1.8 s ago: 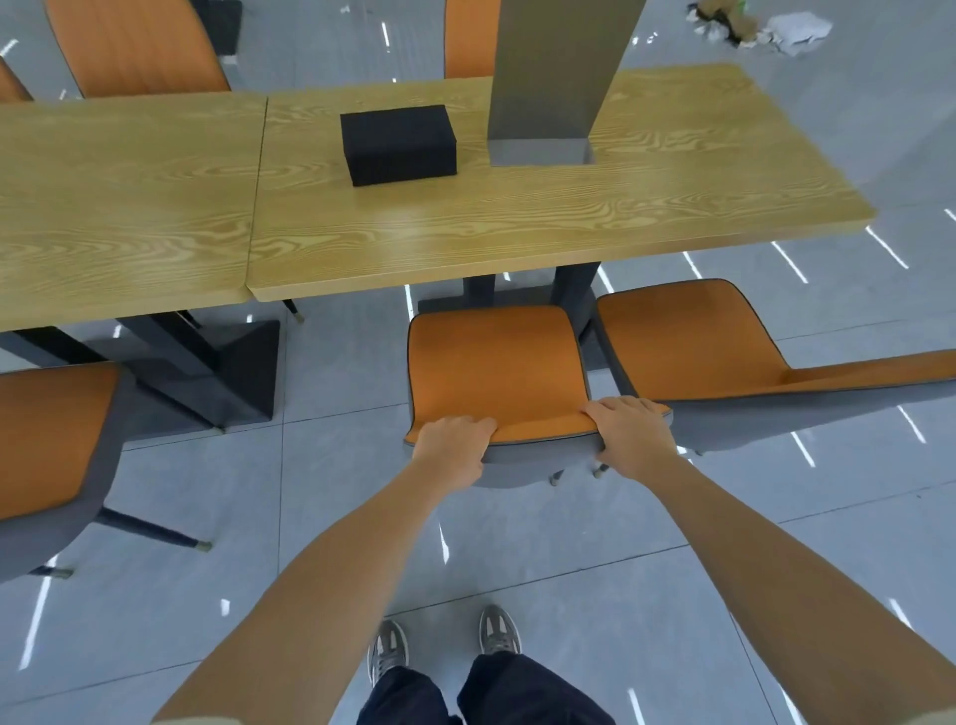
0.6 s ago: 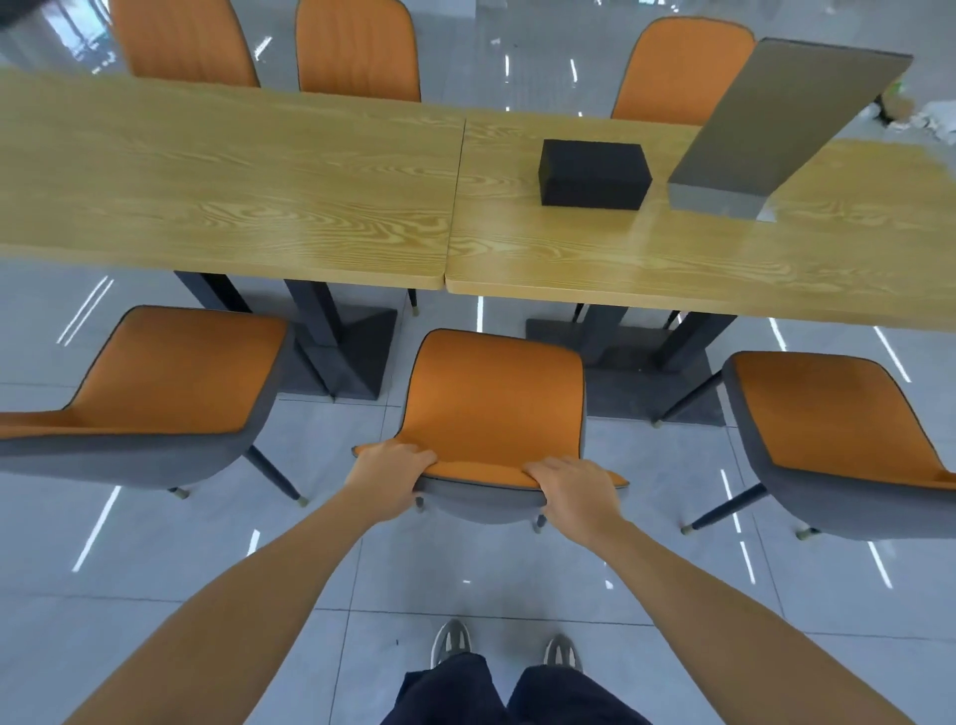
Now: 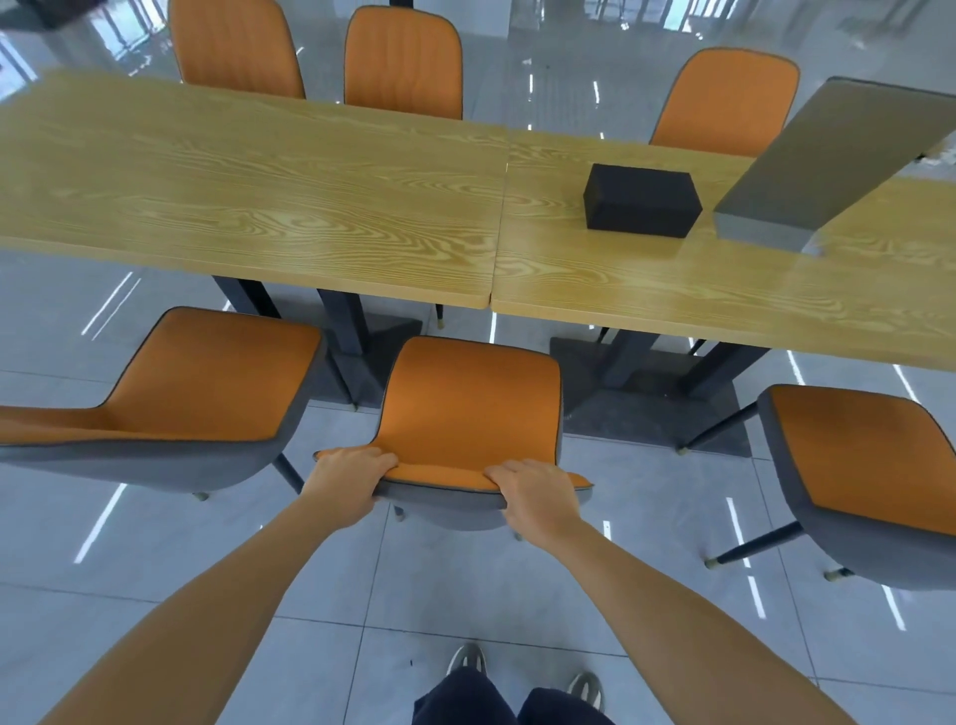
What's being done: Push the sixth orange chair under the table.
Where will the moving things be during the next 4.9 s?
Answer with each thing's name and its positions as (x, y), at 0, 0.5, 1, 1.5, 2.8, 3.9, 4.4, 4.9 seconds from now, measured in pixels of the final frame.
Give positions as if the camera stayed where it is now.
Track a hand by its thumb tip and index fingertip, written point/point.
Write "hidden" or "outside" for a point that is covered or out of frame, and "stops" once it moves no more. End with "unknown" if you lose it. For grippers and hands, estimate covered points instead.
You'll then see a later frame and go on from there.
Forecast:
orange chair with grey back: (466, 426) (463, 425) (430, 414) stops
orange chair with grey back: (866, 478) (866, 478) (866, 478) (866, 478) (880, 498) (794, 480) (835, 483) (886, 494)
left hand: (377, 483)/(390, 468) (374, 474)/(398, 447) (586, 484)/(602, 427) (932, 542)/(937, 478) outside (889, 563)/(895, 545) (905, 558)/(918, 534) (931, 576)/(914, 522)
right hand: (508, 490)/(483, 471) (493, 492)/(482, 459) (649, 506)/(671, 441) outside outside outside outside outside

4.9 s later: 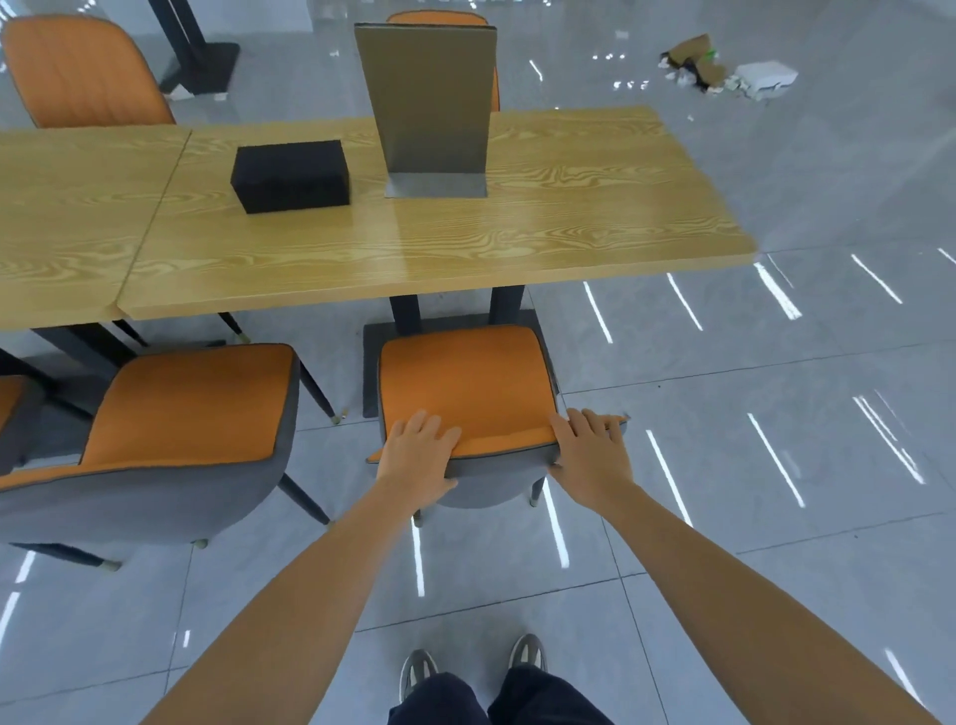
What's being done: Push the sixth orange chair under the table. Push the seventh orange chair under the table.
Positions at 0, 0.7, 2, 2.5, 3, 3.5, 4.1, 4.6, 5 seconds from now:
left hand: (458, 473)/(457, 428) (682, 414)/(675, 363) (789, 129)/(772, 103) (709, 64)/(689, 42) (636, 17)/(615, 1) outside outside outside outside
right hand: (547, 460)/(551, 415) (750, 431)/(786, 374) (845, 115)/(852, 82) (742, 47)/(734, 20) outside outside outside outside outside

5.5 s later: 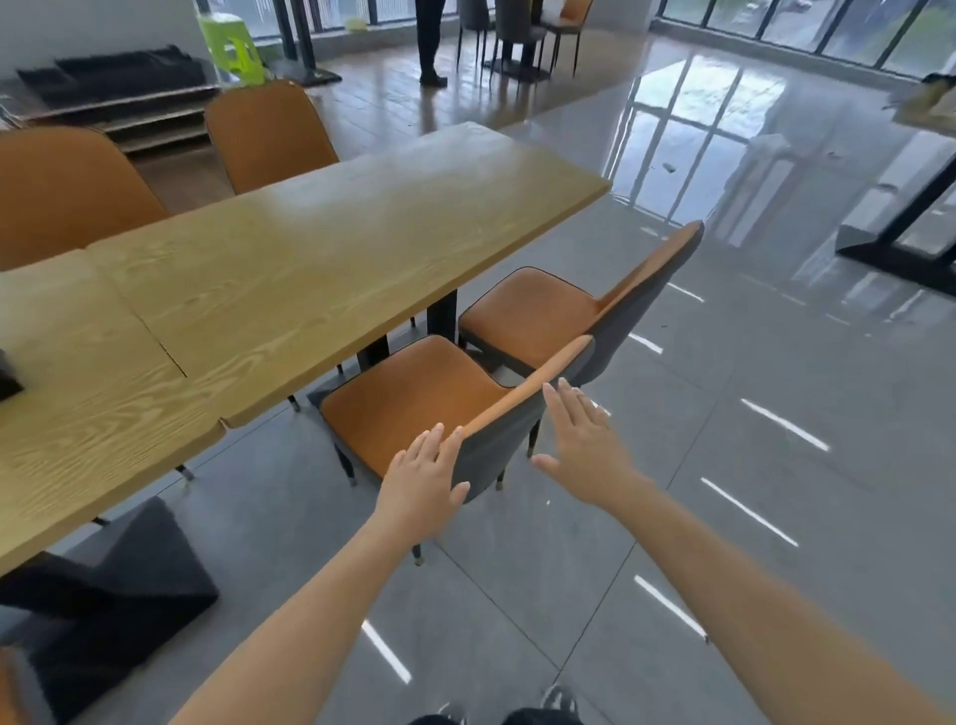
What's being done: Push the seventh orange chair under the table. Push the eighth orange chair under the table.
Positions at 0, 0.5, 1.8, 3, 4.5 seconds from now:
orange chair with grey back: (433, 411) (447, 406) (348, 521) (290, 545) hidden
left hand: (470, 475)/(459, 419) (499, 426)/(493, 400) (322, 651)/(327, 638) (266, 664)/(234, 622) (680, 274)/(651, 242)
right hand: (528, 449)/(547, 377) (562, 384)/(540, 336) (462, 510)/(423, 513) (381, 558)/(351, 520) (709, 254)/(714, 213)

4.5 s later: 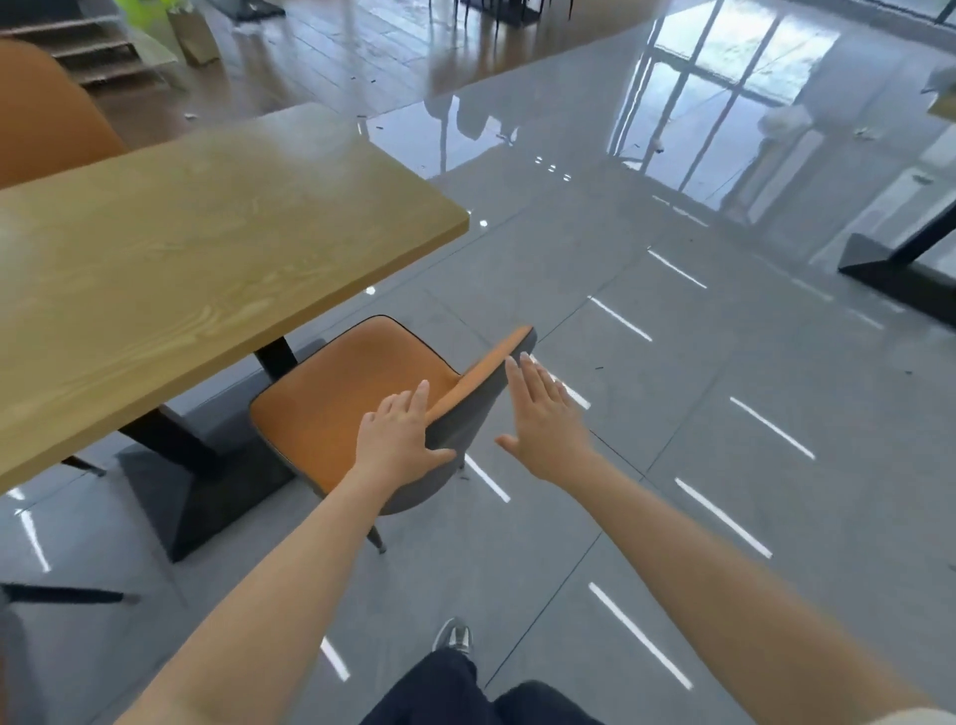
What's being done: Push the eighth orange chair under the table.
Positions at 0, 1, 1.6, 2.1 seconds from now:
orange chair with grey back: (373, 411) (377, 427) (314, 492) (276, 494)
left hand: (454, 448)/(423, 378) (397, 480)/(397, 466) (284, 622)/(289, 596) (201, 625)/(216, 585)
right hand: (493, 428)/(513, 351) (491, 404)/(460, 396) (411, 511)/(367, 505) (350, 509)/(304, 506)

